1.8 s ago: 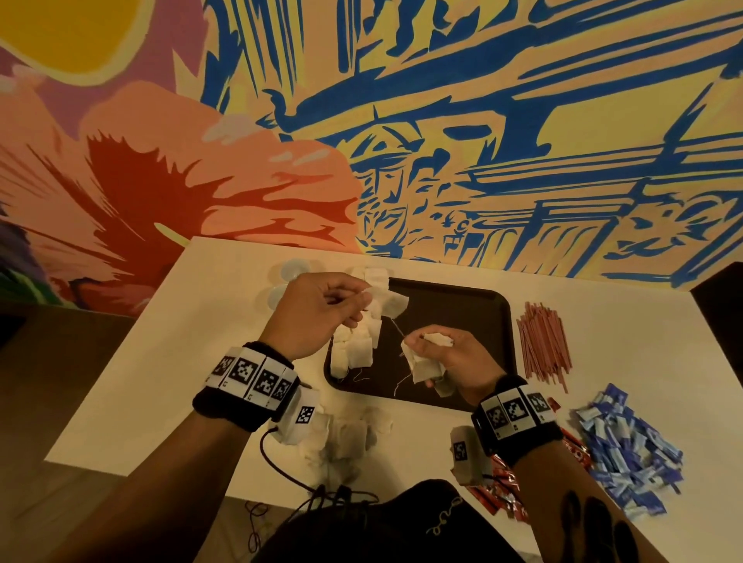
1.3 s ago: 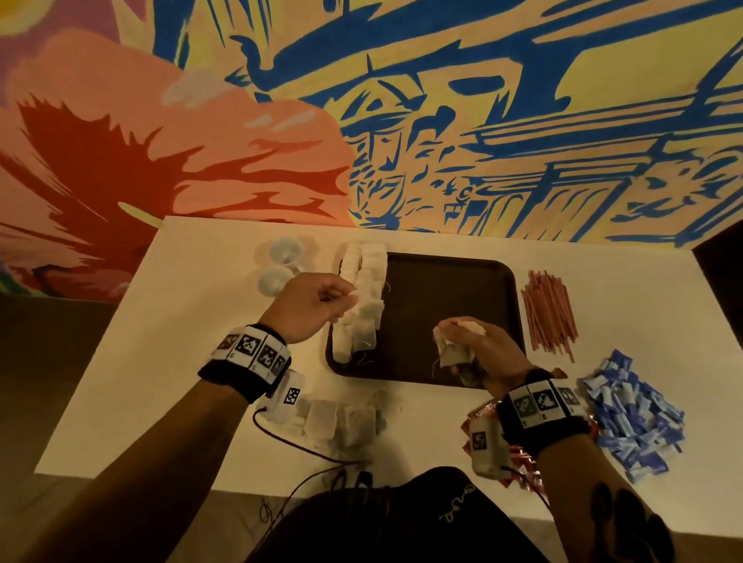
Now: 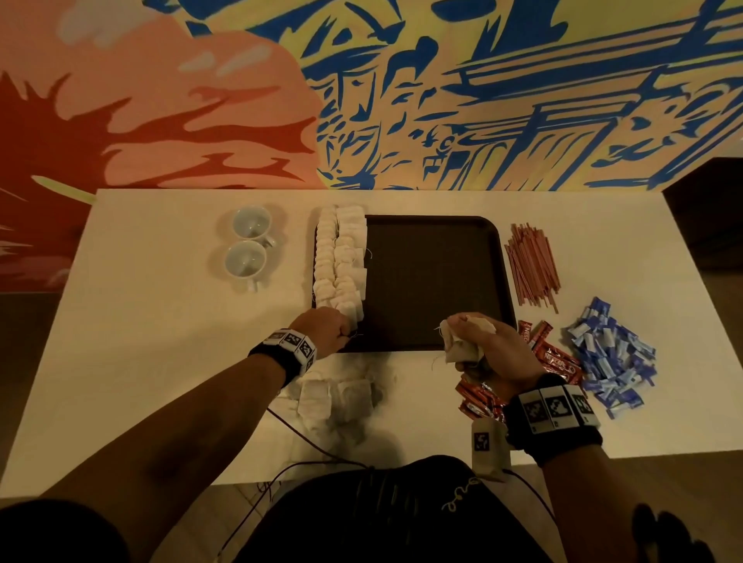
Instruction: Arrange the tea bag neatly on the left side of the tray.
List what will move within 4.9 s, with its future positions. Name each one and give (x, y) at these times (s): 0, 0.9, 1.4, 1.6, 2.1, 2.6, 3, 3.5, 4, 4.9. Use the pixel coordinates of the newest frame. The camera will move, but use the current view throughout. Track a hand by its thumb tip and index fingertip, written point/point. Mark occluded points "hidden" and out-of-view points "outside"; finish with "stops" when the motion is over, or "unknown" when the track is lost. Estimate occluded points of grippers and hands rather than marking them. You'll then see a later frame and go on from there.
bunch of white tea bags: (463, 345) (465, 318) (497, 331) (500, 350) (486, 346) (474, 314) (484, 313) (476, 319) (472, 316) (491, 329)
white tea bag: hidden (446, 307) (459, 320) (457, 322) (441, 346) (374, 293) (345, 303) (354, 323) stops
left hand: (346, 334)/(343, 335) (446, 315)/(431, 309) (436, 320)/(431, 328) (434, 325)/(429, 328) (438, 356)/(437, 338) (374, 296)/(372, 288) (341, 307)/(337, 309) (355, 322)/(354, 312) (356, 312)/(349, 292) (446, 306)/(440, 304)
right hand: (455, 317)/(446, 322) (451, 282)/(434, 281) (494, 284)/(460, 301) (473, 330)/(453, 317) (453, 320)/(440, 322) (458, 278)/(445, 289) (471, 282)/(464, 293) (465, 288)/(457, 299) (459, 282)/(450, 293) (469, 301)/(455, 303)

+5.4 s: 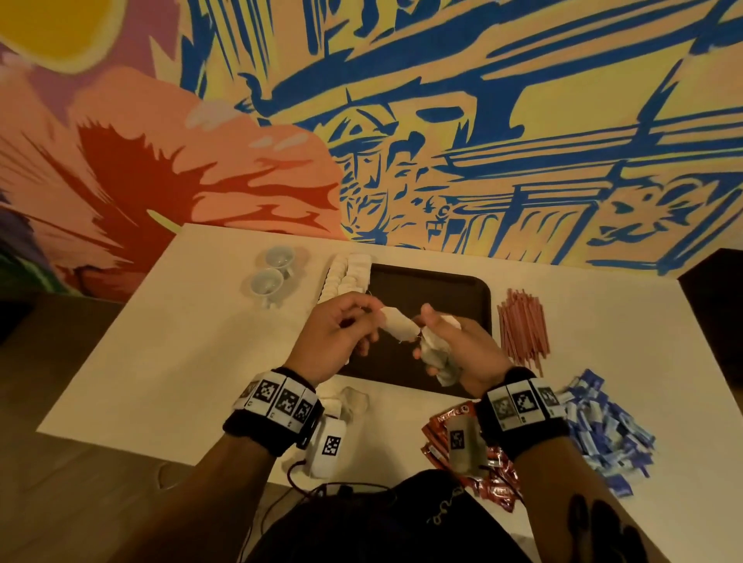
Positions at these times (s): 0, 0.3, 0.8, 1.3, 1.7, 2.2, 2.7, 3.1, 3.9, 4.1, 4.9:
bunch of white tea bags: (440, 351) (432, 349) (422, 337) (393, 328) (409, 330) (406, 345) (399, 340) (397, 321) (433, 332) (445, 348) (462, 345)
white tea bag: (398, 324) (394, 329) (376, 316) (351, 307) (310, 303) (338, 346) (339, 348) hidden hidden hidden (333, 352)
white tea bag: hidden hidden hidden hidden hidden hidden hidden hidden (406, 294) (418, 303) (417, 321)
left hand: (377, 315)/(383, 311) (386, 319)/(384, 313) (361, 310)/(363, 303) (337, 294)/(338, 292) (315, 299)/(314, 302) (335, 352)/(332, 354) (336, 340)/(337, 336) (353, 309)/(356, 301) (392, 287)/(387, 289) (393, 289)/(390, 290) (398, 307)/(403, 301)
right hand: (421, 307)/(407, 326) (408, 308)/(389, 323) (390, 325)/(387, 314) (361, 315)/(359, 307) (391, 300)/(390, 317) (394, 309)/(393, 328) (391, 303)/(387, 320) (400, 270)/(379, 303) (420, 275)/(398, 299) (445, 285)/(411, 306) (428, 325)/(422, 320)

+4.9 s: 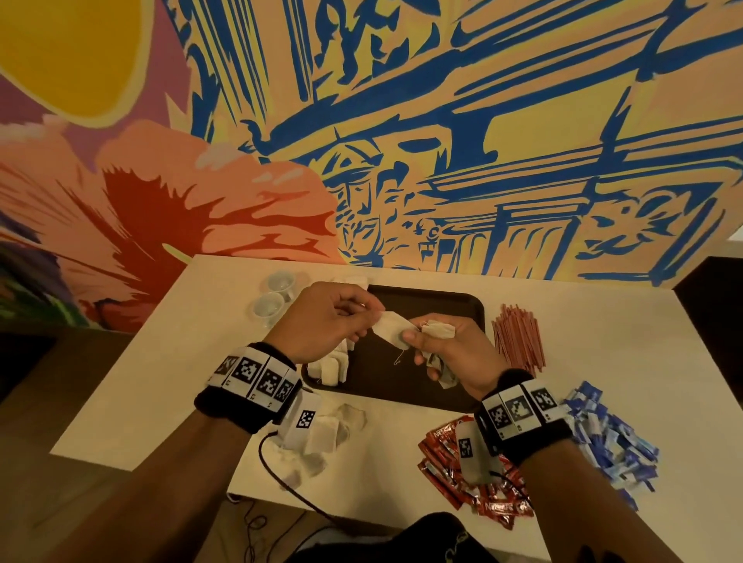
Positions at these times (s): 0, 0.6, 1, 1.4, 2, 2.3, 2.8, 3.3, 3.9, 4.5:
bunch of white tea bags: (439, 351) (432, 324) (418, 317) (410, 317) (409, 314) (408, 316) (408, 340) (434, 363) (437, 362) (420, 355)
white tea bag: (394, 329) (358, 267) (370, 282) (373, 284) (375, 286) (375, 286) (375, 286) hidden hidden hidden
left hand: (376, 316)/(381, 311) (352, 255)/(354, 256) (369, 273)/(372, 276) (375, 272)/(377, 276) (376, 257)/(379, 254) (383, 254)/(386, 252) (398, 318)/(401, 314) (378, 308)/(378, 309) (387, 330)/(389, 323) (372, 314)/(371, 307)
right hand: (405, 333)/(401, 329) (424, 280)/(418, 299) (415, 279)/(409, 301) (410, 283)/(401, 306) (413, 277)/(398, 303) (421, 269)/(391, 306) (414, 281)/(385, 332) (420, 320)/(407, 334) (440, 294)/(399, 341) (404, 315)/(391, 315)

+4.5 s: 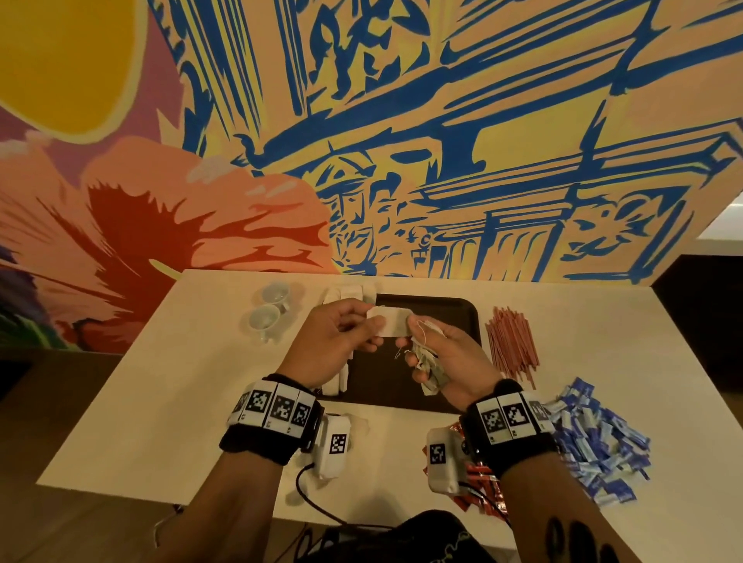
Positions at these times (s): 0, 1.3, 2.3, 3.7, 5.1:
bunch of white tea bags: (427, 359) (424, 338) (413, 329) (436, 379) (431, 322)
white tea bag: (390, 322) (366, 284) hidden (369, 312) hidden
white tea bag: hidden hidden hidden (399, 364) (371, 284)
left hand: (380, 320)/(377, 314) (366, 279)/(369, 284) (363, 285)/(366, 280) (389, 353)/(390, 359) (364, 279)/(367, 273)
right hand: (411, 320)/(396, 321) (423, 304)/(413, 321) (416, 296)/(400, 318) (406, 362)/(396, 346) (412, 302)/(411, 296)

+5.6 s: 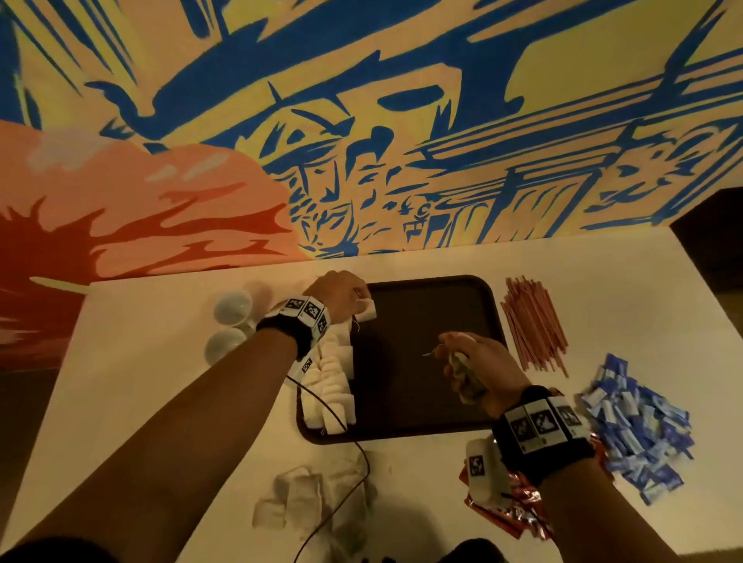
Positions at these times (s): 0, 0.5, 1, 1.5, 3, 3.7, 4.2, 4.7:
bunch of white tea bags: (464, 370) (445, 369) (440, 360) (449, 359) (499, 387) (470, 360) (458, 376) (468, 376)
white tea bag: hidden hidden hidden (433, 335) (423, 386) (407, 357) (402, 370) (376, 322)
left hand: (366, 303)/(366, 301) (357, 289)/(361, 289) (354, 280)/(356, 271) (419, 312)/(421, 310) (420, 390)/(444, 374) (399, 369)/(388, 348) (398, 354)/(402, 343) (370, 306)/(373, 299)
right hand: (444, 336)/(437, 349) (435, 339)/(422, 341) (434, 328)/(415, 334) (432, 336)/(427, 345) (445, 382)/(440, 365) (421, 363)/(412, 345) (410, 398)/(408, 380) (430, 320)/(418, 339)

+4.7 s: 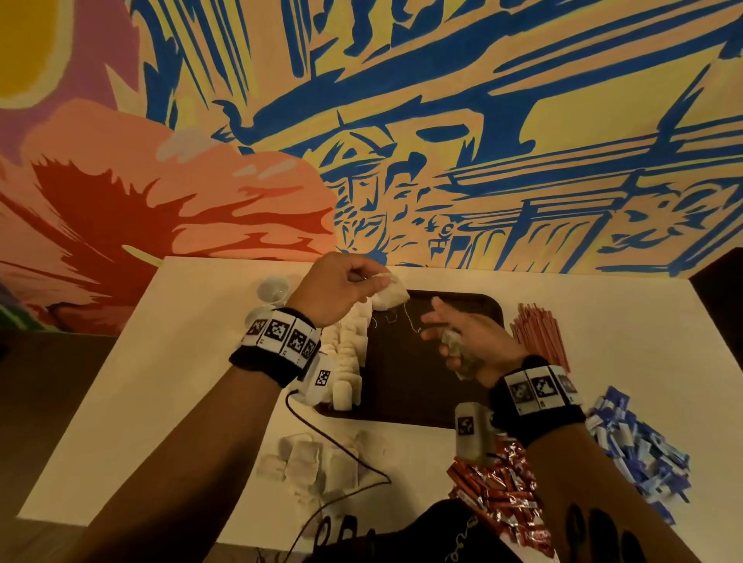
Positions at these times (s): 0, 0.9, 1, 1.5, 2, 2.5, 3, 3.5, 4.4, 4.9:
bunch of white tea bags: (459, 351) (450, 358) (448, 357) (442, 347) (432, 353) (444, 333) (429, 324) (417, 319) (445, 351) (443, 342)
white tea bag: hidden hidden hidden hidden hidden (412, 313) (403, 304) (395, 304) (380, 305) hidden
left hand: (386, 279)/(389, 275) (378, 294)/(380, 295) (377, 290)/(379, 291) (391, 278)/(393, 274) (425, 333)/(424, 333) (413, 298)/(405, 300) (407, 284)/(404, 284) (396, 292)/(393, 290) (376, 296)/(378, 298) (391, 290)/(393, 288)
right hand: (432, 297)/(422, 318) (449, 324)/(432, 332) (449, 319)/(427, 336) (462, 295)/(418, 326) (443, 298)/(400, 346) (409, 332)/(409, 329) (398, 323)/(397, 318) (389, 307)/(383, 318) (431, 331)/(429, 336) (453, 293)/(425, 317)

